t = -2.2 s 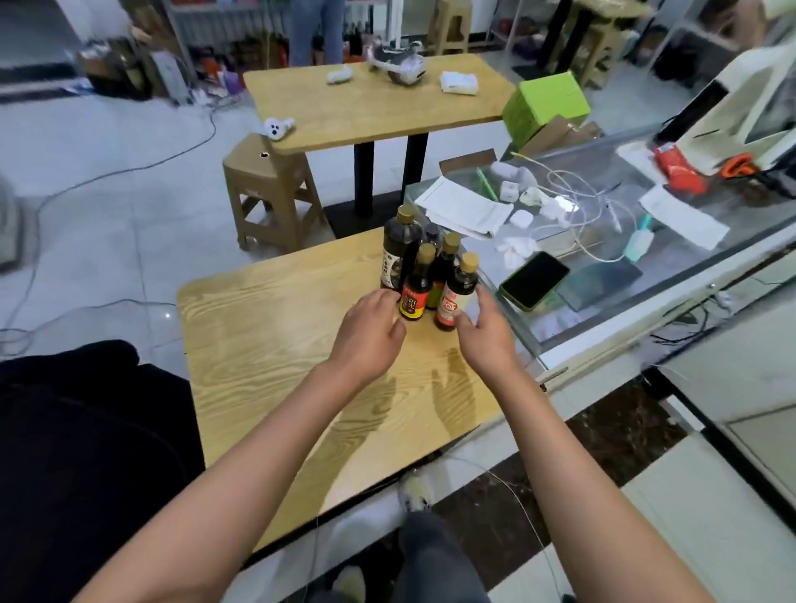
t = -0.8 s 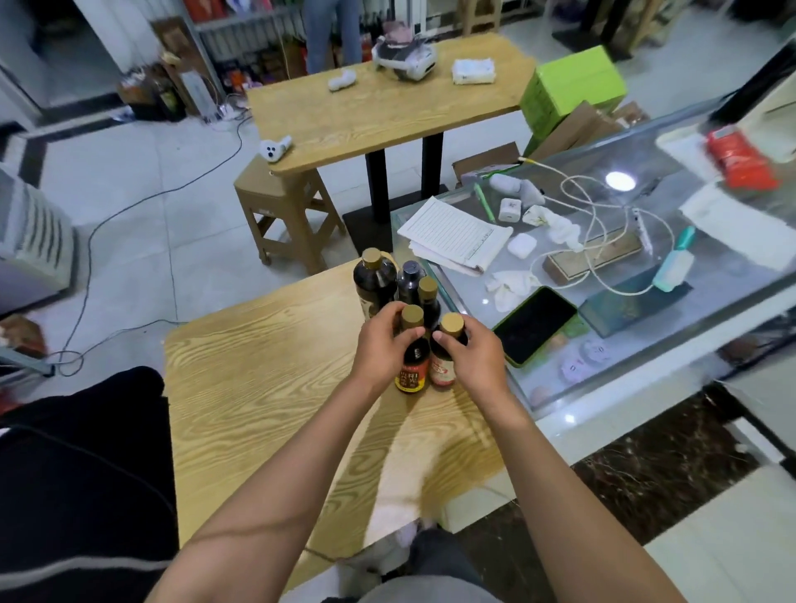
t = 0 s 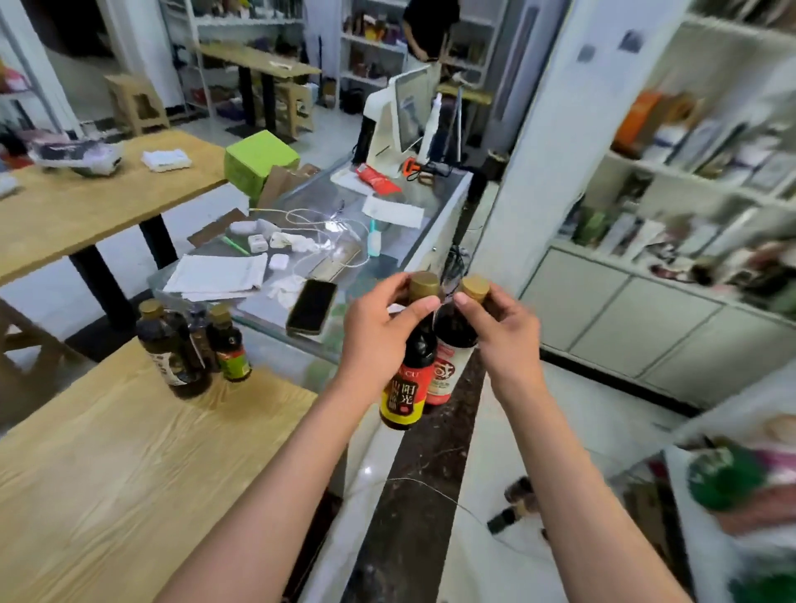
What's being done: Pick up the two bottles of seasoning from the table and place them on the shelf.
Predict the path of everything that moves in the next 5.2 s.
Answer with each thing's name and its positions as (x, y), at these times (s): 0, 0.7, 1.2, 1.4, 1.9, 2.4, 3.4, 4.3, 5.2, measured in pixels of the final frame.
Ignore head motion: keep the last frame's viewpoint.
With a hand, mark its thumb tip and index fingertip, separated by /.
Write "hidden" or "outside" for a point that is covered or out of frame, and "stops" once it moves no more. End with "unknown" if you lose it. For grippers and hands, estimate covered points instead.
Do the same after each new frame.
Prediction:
dark vinegar bottle with red and yellow label: (409, 361) outside outside outside outside outside outside outside outside
soy sauce bottle with white and red label: (453, 346) outside outside outside outside outside outside outside outside
left hand: (436, 299)/(431, 276) outside outside outside outside outside outside outside outside
right hand: (458, 297)/(456, 287) outside outside outside outside outside outside outside outside

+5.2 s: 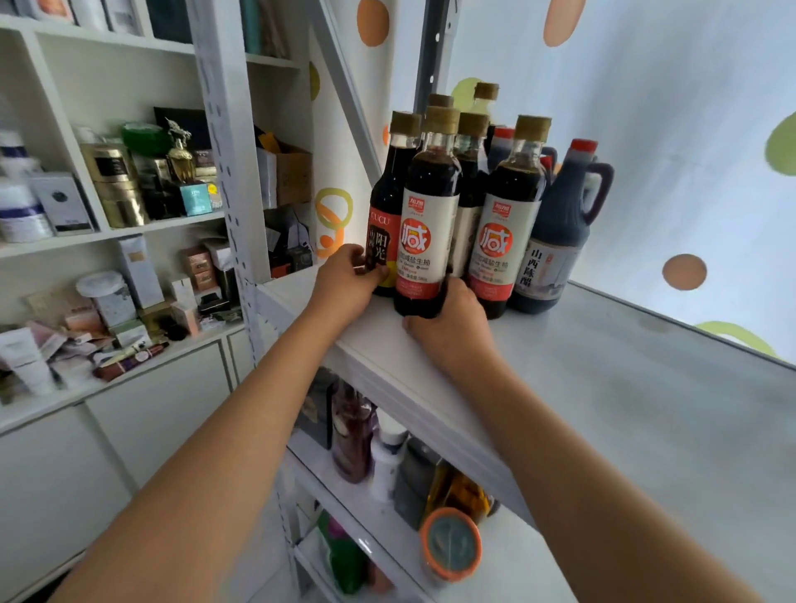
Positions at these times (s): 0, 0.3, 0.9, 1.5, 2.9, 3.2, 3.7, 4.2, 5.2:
dark vinegar bottle with red and yellow label: (388, 211) (397, 232) stops
left hand: (384, 263)/(365, 247) (380, 343)/(385, 323) outside/(379, 580) unknown
right hand: (408, 315)/(436, 286) (408, 344)/(436, 320) outside unknown

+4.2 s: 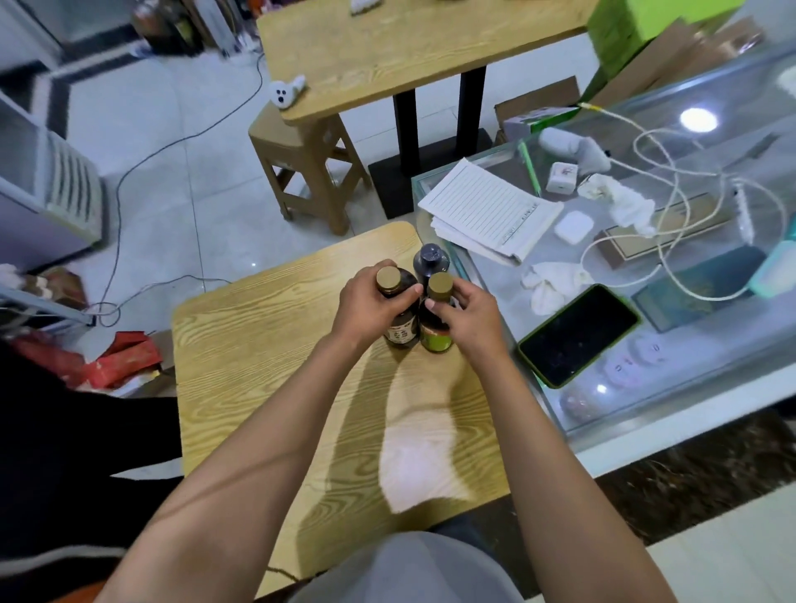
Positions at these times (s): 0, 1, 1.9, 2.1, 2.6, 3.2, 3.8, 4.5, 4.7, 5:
large dark vinegar bottle with white label: (397, 311) outside hidden hidden hidden hidden hidden hidden hidden hidden
dark vinegar bottle with green label: (437, 316) outside hidden hidden hidden hidden hidden hidden hidden hidden
left hand: (421, 285)/(403, 283) outside unknown
right hand: (430, 303)/(435, 282) outside unknown

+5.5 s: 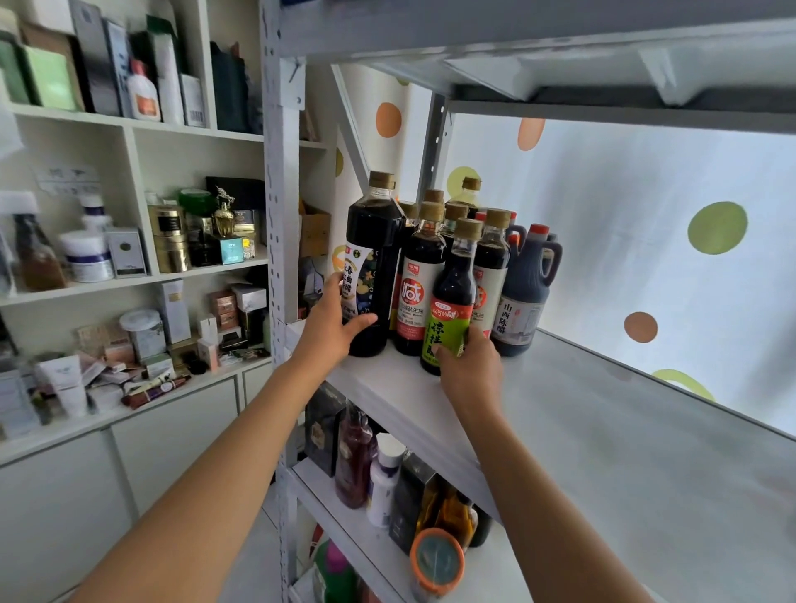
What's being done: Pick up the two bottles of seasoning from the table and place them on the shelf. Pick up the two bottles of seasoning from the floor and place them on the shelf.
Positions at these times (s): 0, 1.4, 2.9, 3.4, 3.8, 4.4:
left hand: (377, 314)/(345, 271) outside unknown
right hand: (441, 346)/(451, 333) outside unknown

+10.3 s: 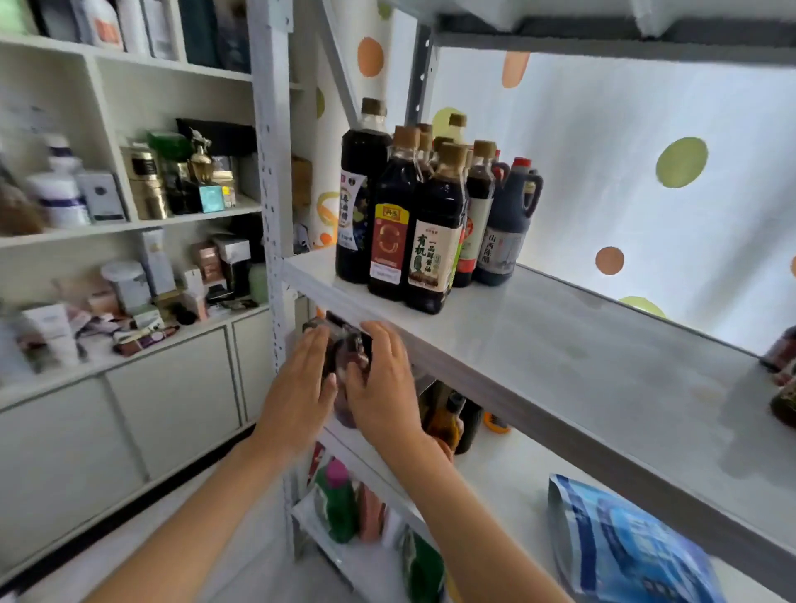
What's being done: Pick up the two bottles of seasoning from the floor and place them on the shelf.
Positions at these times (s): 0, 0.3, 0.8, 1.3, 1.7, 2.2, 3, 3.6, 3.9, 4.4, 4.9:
amber sesame oil bottle with red label: hidden outside outside outside outside outside (205, 601) (190, 373) (370, 309) (582, 272) (626, 296)
dark cylindrical seasoning jar: hidden outside outside outside outside outside (262, 581) (285, 352) (456, 308) (648, 291) (670, 334)
left hand: (334, 368)/(324, 323) (240, 451)/(234, 407) outside/(136, 568) outside outside outside (221, 586)/(201, 561) (236, 259)/(211, 198) (412, 163)/(392, 116) (640, 160)/(639, 119) (667, 208)/(672, 181)
right hand: (351, 363)/(361, 323) (293, 447)/(291, 409) outside/(203, 576) outside outside outside (271, 563)/(282, 531) (293, 232)/(309, 202) (453, 106)/(468, 94) (677, 144)/(711, 136) (681, 233)/(709, 235)

